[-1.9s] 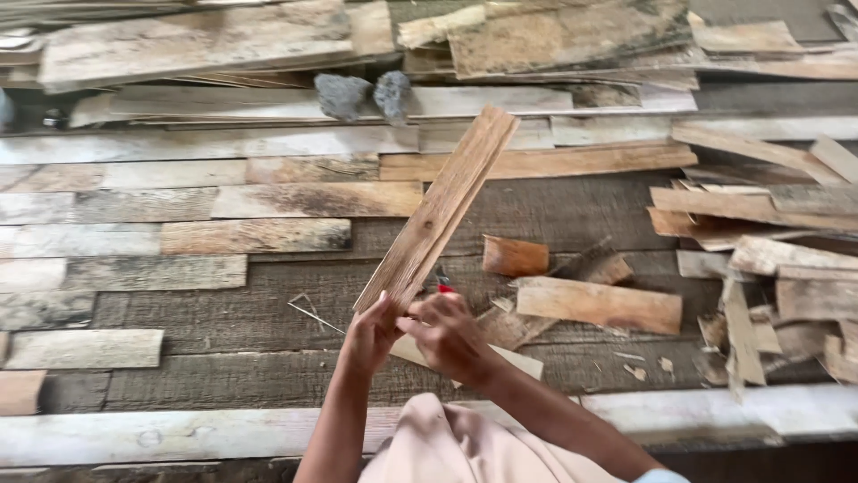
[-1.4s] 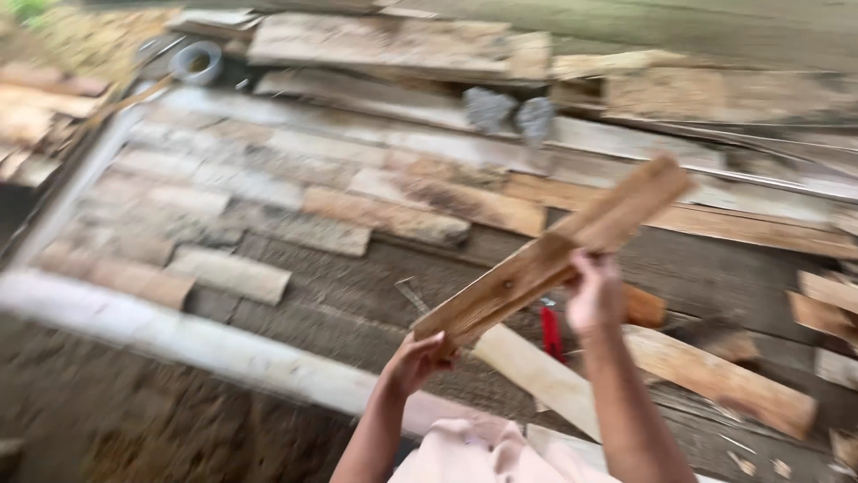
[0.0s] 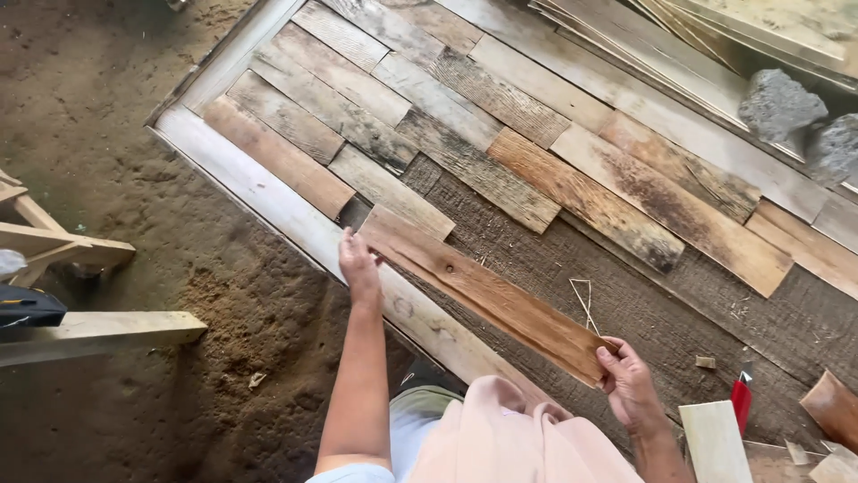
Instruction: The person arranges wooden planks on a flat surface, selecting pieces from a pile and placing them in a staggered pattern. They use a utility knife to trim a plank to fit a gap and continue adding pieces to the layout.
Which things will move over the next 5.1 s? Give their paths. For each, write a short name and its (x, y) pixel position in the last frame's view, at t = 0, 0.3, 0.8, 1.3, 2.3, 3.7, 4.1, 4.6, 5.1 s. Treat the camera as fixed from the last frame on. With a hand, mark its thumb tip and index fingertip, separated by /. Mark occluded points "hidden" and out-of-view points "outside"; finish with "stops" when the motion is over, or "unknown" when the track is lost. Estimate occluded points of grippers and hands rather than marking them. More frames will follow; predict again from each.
long brown plank with a knot: (483, 295) (463, 295) (456, 289) (455, 286) (446, 287) (439, 278) (441, 279) stops
left hand: (354, 235)/(351, 227) (324, 239)/(331, 208) (335, 219)/(336, 202) (338, 218)/(334, 201) (341, 219)/(338, 199) (415, 258)/(412, 224) stops
right hand: (600, 350)/(600, 340) (563, 349)/(565, 339) (545, 347)/(550, 337) (535, 344)/(540, 333) (537, 340)/(551, 333) (443, 236)/(448, 235) (448, 232)/(452, 228) (478, 325)/(484, 298) (516, 324)/(521, 306)

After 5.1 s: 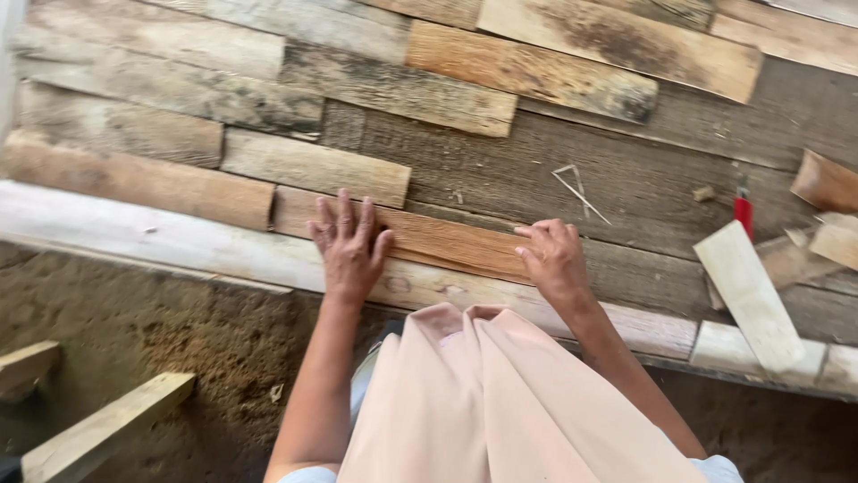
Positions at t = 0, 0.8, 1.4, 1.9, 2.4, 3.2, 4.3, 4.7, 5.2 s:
pale cream plank: (749, 295) (749, 295) (749, 300) outside outside outside stops
orange-brown plank: (837, 243) (837, 243) (837, 243) (843, 254) outside (630, 205) (622, 202) (626, 202) (630, 203)
red utility knife: (743, 211) (743, 211) (743, 211) (743, 211) (743, 211) (767, 215) (746, 212) (753, 213) (756, 222)
left hand: (391, 234)/(371, 201) (466, 257)/(470, 224) (633, 279)/(652, 257) (762, 285)/(734, 245) (785, 270)/(781, 245) (647, 205)/(659, 194) (752, 218)/(758, 183) stops
right hand: (519, 252)/(518, 233) (541, 280)/(543, 253) (718, 306)/(764, 259) (834, 274)/(855, 239) outside (777, 237)/(797, 210) (765, 217)/(762, 214) (774, 220)/(765, 219) (785, 225)/(775, 225)

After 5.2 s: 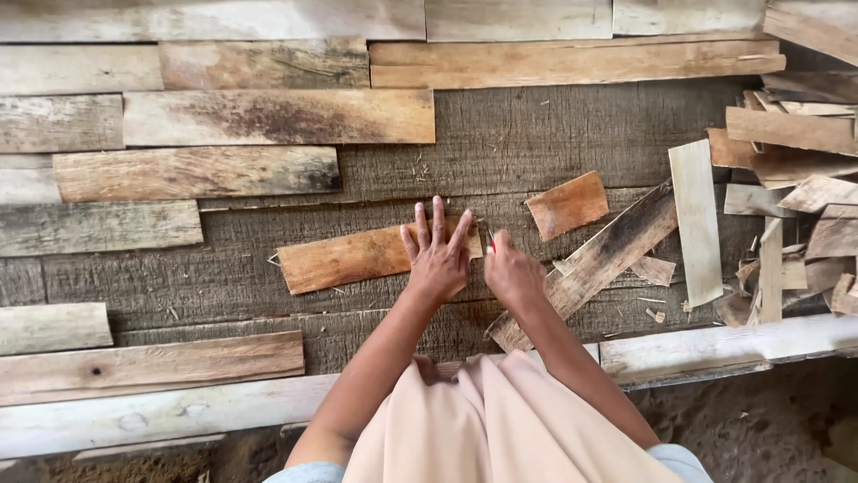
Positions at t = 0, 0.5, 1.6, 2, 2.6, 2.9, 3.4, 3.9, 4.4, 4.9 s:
pale cream plank: (696, 223) (696, 223) (704, 218) (725, 228) (490, 240) (480, 230) (497, 243) (499, 239) (494, 236) (490, 235)
orange-brown plank: (379, 254) (382, 253) (415, 245) (419, 251) (411, 244) stops
red utility knife: (492, 247) (557, 230) (564, 253) (564, 253) (564, 253) (564, 253) (573, 253) (523, 283) (522, 271) (506, 241)
dark-stained brown plank: (593, 263) (593, 263) (593, 263) (593, 263) (593, 263) (659, 222) (633, 226) stops
left hand: (466, 252)/(469, 212) (466, 264)/(455, 221) (337, 274)/(324, 271) (374, 274)/(358, 251) (476, 265)/(458, 225) (465, 259)/(448, 225) (479, 272)/(465, 235) (507, 265)/(501, 225) (503, 271)/(503, 222) (493, 271)/(500, 223)
right hand: (495, 254)/(497, 251) (546, 240)/(565, 226) (683, 263)/(710, 247) (731, 274)/(730, 273) (521, 299)/(516, 283) (532, 310)/(534, 299) (569, 263)/(565, 245) (516, 291)/(522, 281) (530, 275)/(529, 271) (509, 253)/(515, 253)

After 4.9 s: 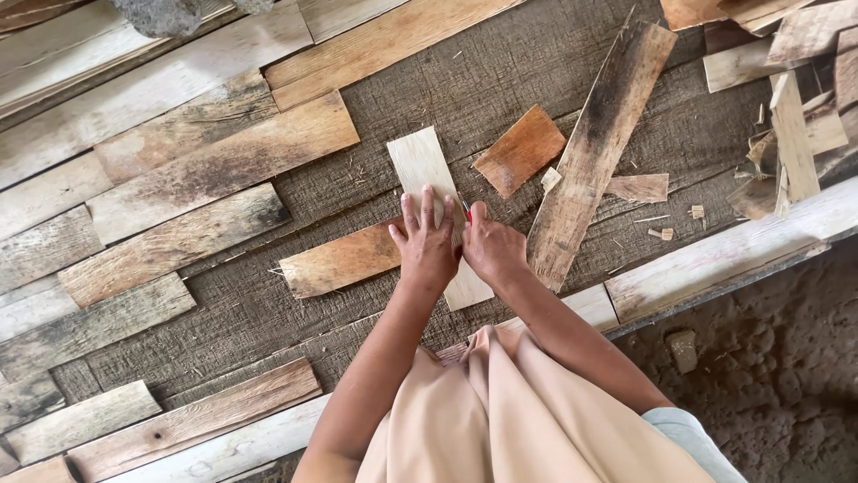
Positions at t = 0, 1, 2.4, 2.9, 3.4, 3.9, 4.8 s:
red utility knife: (468, 216) (486, 252) (487, 247) (496, 269) (480, 229) (479, 227) (506, 257)
right hand: (466, 230)/(474, 227) (465, 232)/(472, 225) (463, 226)/(473, 224) (479, 256)/(486, 253) (471, 230)/(482, 228) (464, 223)/(473, 219) (499, 273)/(508, 266)

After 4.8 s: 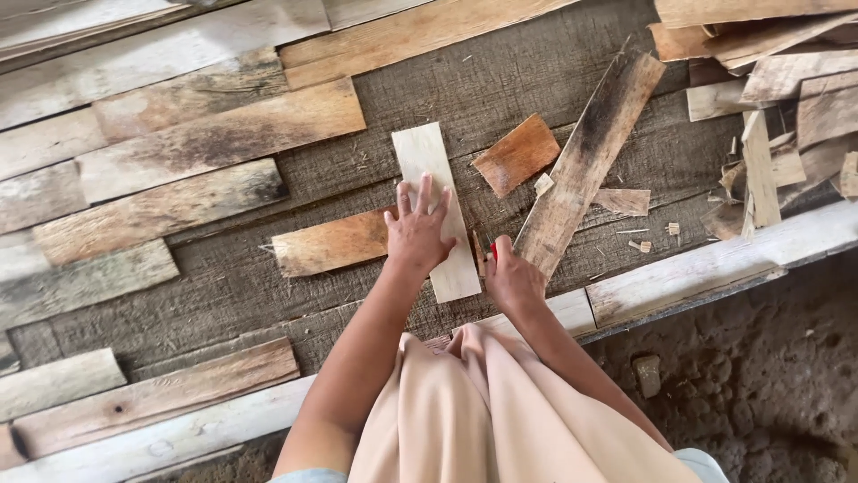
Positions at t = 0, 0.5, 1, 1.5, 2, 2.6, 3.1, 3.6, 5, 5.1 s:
pale cream plank: (436, 212) (432, 207) (531, 143) (491, 177) (418, 233) (431, 241) (430, 239) stops
orange-brown plank: (365, 237) (356, 247) (293, 189) (349, 223) (377, 235) (377, 246) stops
red utility knife: (495, 251) (476, 246) (536, 240) (527, 243) (463, 268) (478, 266) (476, 276) (508, 269) (467, 239) (470, 238)
left hand: (455, 243)/(447, 192) (396, 234)/(383, 212) (274, 207)/(257, 200) (330, 251)/(323, 256) (360, 260)/(351, 266) (435, 248)/(426, 210) (444, 245)/(434, 208) stops
right hand: (488, 262)/(496, 258) (451, 269)/(469, 251) (510, 217)/(526, 217) (490, 247)/(510, 217) (435, 284)/(451, 248) (466, 282)/(467, 245) (469, 288)/(467, 254) (486, 236)/(494, 242) (460, 246)/(462, 232) (462, 246)/(464, 231)

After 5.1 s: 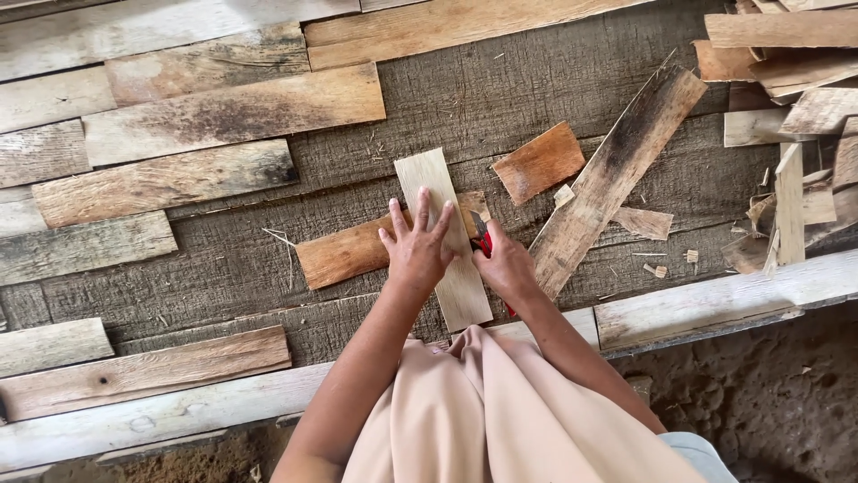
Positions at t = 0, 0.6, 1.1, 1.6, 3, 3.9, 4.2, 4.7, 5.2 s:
red utility knife: (485, 246) (483, 244) (479, 245) (470, 217) (482, 255) (487, 266) (496, 294) (488, 260) (486, 263)
right hand: (476, 253)/(479, 238) (472, 253)/(481, 241) (472, 254)/(477, 242) (461, 224)/(471, 224) (480, 275)/(484, 272) (458, 234)/(470, 223) (465, 256)/(475, 247) (473, 238)/(480, 234) (452, 224)/(465, 212)

